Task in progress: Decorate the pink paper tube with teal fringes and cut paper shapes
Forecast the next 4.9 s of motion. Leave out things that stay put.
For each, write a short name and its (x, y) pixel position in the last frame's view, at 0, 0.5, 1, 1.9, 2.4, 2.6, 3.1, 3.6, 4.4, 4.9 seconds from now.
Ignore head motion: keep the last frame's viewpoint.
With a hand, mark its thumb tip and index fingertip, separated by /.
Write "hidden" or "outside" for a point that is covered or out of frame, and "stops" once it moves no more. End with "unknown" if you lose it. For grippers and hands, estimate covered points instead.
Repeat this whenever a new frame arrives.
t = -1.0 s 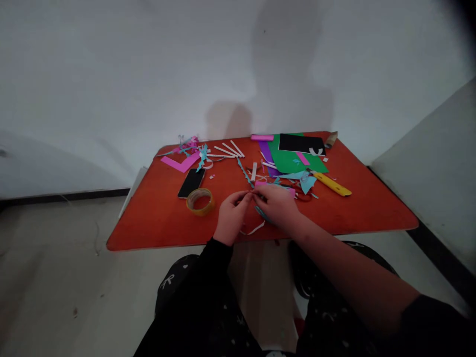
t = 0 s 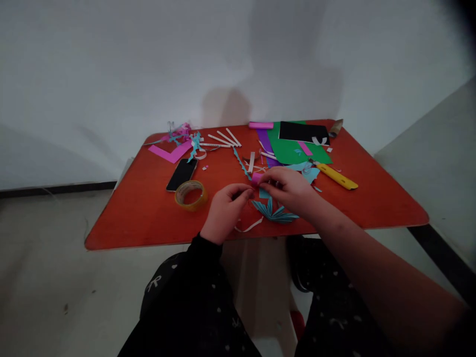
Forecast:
left hand: (253, 191)/(254, 194) (251, 191)/(253, 194) (251, 192)/(253, 195) (256, 188)/(262, 193) (253, 186)/(248, 190) (252, 189)/(246, 190) (253, 189)/(246, 189) (250, 187)/(243, 188) (251, 190)/(248, 190) (251, 189)/(249, 189)
right hand: (261, 185)/(260, 189) (271, 173)/(264, 176) (261, 186)/(264, 191) (256, 185)/(258, 188) (253, 190)/(254, 193) (254, 188)/(256, 191) (258, 182)/(260, 181) (255, 190)/(251, 192) (256, 190)/(252, 191) (256, 188)/(257, 189)

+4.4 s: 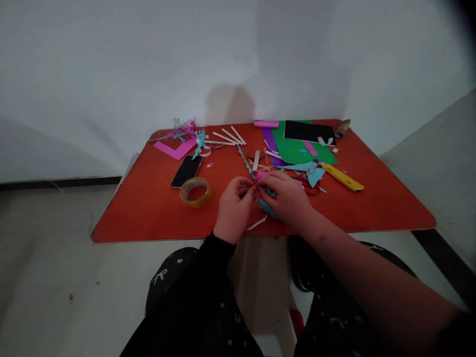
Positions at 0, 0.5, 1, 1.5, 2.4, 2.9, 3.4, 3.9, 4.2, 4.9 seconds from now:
right hand: (261, 188)/(257, 189) (262, 186)/(262, 187) (260, 184)/(262, 185) (261, 183)/(257, 178) (259, 188)/(259, 190) (262, 181)/(266, 189) (259, 193)/(261, 198) (257, 190)/(255, 192) (257, 189)/(255, 191) (258, 188)/(259, 190)

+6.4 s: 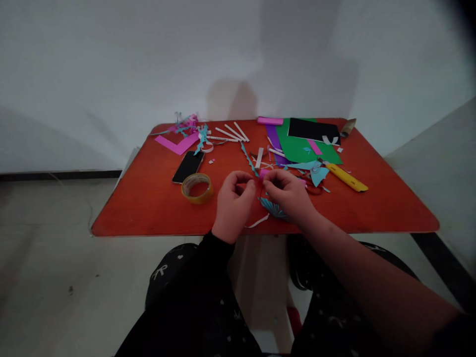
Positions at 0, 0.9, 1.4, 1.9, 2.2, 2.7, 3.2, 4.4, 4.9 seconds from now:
left hand: (253, 182)/(252, 182) (255, 183)/(254, 183) (255, 184)/(256, 183) (257, 185)/(255, 186) (259, 185)/(258, 187) (261, 184)/(258, 187) (260, 183)/(260, 185) (259, 186)/(259, 190) (267, 189)/(265, 189)

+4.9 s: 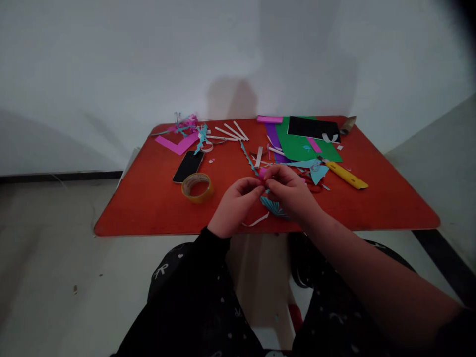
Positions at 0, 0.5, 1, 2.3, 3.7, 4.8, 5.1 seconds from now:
right hand: (265, 183)/(267, 181) (265, 184)/(267, 182) (265, 185)/(262, 183) (264, 179)/(268, 181) (271, 172)/(275, 176) stops

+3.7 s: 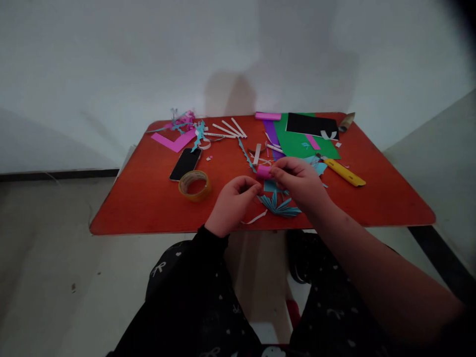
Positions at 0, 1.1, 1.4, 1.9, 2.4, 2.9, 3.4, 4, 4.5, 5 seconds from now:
left hand: (262, 185)/(260, 190) (258, 183)/(261, 177) (266, 186)/(264, 182) (272, 186)/(268, 188) (266, 182)/(265, 184) (268, 183)/(268, 183) (268, 182)/(270, 182) (264, 182)/(265, 185) (260, 179)/(260, 180) (257, 179)/(258, 178)
right hand: (270, 170)/(273, 173) (269, 171)/(274, 173) (269, 171)/(274, 173) (271, 173)/(274, 176) (267, 181)/(268, 182) (268, 179)/(270, 182) (268, 179)/(268, 181) (268, 182)/(271, 187) (269, 182)/(267, 186) (264, 184)/(256, 183)

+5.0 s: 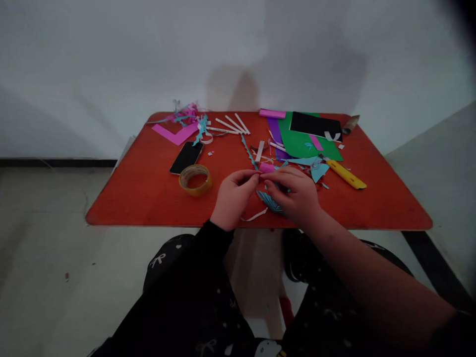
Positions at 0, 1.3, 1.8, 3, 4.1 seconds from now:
right hand: (267, 181)/(258, 180) (268, 174)/(267, 176) (269, 176)/(269, 175) (265, 173)/(264, 181) (269, 173)/(270, 174)

